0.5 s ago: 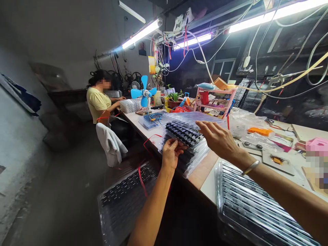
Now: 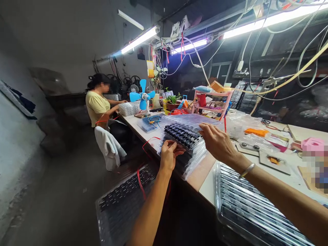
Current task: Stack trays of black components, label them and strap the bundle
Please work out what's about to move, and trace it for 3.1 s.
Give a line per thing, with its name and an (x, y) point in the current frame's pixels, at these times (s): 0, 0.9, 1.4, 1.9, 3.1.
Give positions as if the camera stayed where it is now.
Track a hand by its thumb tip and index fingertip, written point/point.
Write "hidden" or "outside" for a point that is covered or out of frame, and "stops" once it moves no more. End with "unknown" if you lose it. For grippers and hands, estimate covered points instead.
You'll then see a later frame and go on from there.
left hand: (178, 142)/(173, 142) (183, 130)/(184, 134) (192, 133)/(186, 137) (190, 134)/(189, 137) (188, 135)/(189, 136)
right hand: (201, 131)/(199, 128) (203, 132)/(200, 132) (219, 119)/(213, 119) (206, 133)/(203, 122) (200, 140)/(200, 131)

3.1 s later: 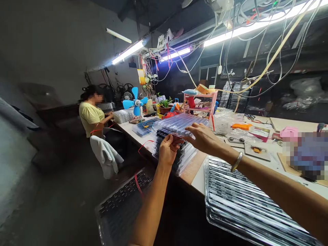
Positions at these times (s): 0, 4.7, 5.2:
clear ribbed plastic tray lid: (181, 125) (188, 129) hidden
covered tray of black components: (249, 197) (281, 190) (177, 131)
left hand: (174, 134)/(176, 135) (223, 167)/(217, 160) (160, 135)/(154, 129)

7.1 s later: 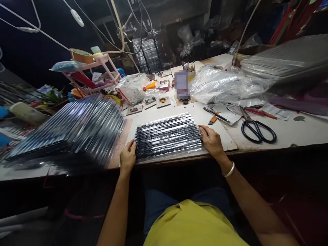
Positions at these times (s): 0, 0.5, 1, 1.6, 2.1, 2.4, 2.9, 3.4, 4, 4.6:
clear ribbed plastic tray lid: (168, 136) (154, 94) (68, 121) (59, 122) stops
left hand: (136, 143)/(135, 139) (110, 127)/(94, 116) (90, 113)/(75, 107) (135, 128)/(138, 126) (133, 130)/(138, 127) (133, 130)/(137, 127) (133, 130)/(138, 125) (138, 131)/(143, 128) (145, 126)/(145, 128) (143, 128)/(147, 128)
right hand: (200, 128)/(197, 125) (213, 116)/(213, 103) (202, 132)/(200, 130) (147, 126)/(149, 127) (145, 127)/(145, 129) (143, 127)/(144, 130) (144, 123)/(143, 126) (164, 111)/(157, 111) (208, 120)/(204, 118) (200, 124)/(186, 120)

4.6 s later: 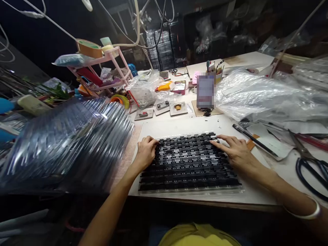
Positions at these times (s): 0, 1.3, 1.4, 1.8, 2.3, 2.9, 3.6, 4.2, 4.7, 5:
clear tray of black components: (187, 161) (186, 161) (186, 162) (181, 162) (181, 162) (181, 161) (192, 167) (183, 166) (186, 166) (189, 165)
left hand: (155, 144)/(160, 144) (152, 144)/(158, 142) (146, 150)/(156, 145) (155, 149)/(152, 139) unknown
right hand: (232, 150)/(212, 141) (229, 144)/(219, 139) (229, 144)/(219, 139) (232, 144)/(217, 136) (242, 145)/(230, 135) (244, 176)/(236, 164) (240, 187)/(238, 172) (257, 192)/(255, 194) (251, 193)/(252, 197) (250, 190)/(251, 193)

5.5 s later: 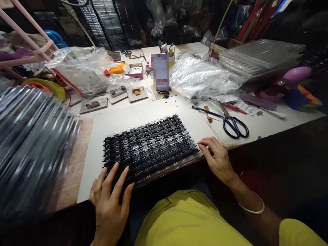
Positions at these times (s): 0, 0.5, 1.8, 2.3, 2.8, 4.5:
left hand: (129, 184)/(129, 167) (102, 187)/(98, 173) (89, 164)/(92, 152) (94, 159)/(105, 151) unknown
right hand: (200, 147)/(198, 147) (198, 148)/(194, 141) (199, 126)/(192, 122) (187, 121)/(173, 125) (186, 123)/(183, 122) (188, 133)/(187, 130)

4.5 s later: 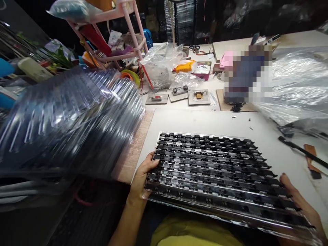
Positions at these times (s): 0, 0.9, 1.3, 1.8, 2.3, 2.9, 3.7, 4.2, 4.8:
clear tray of black components: (210, 172) (206, 164) (205, 160) (208, 160) (208, 156) (206, 152) (208, 149) (210, 149) (211, 151)
right hand: (272, 178)/(268, 172) (278, 165)/(257, 156) (282, 169)/(265, 157) (268, 171)/(264, 164) (279, 176)/(262, 161) (269, 173)/(262, 160) (278, 175)/(263, 160) (282, 174)/(270, 162) (284, 182)/(275, 165)

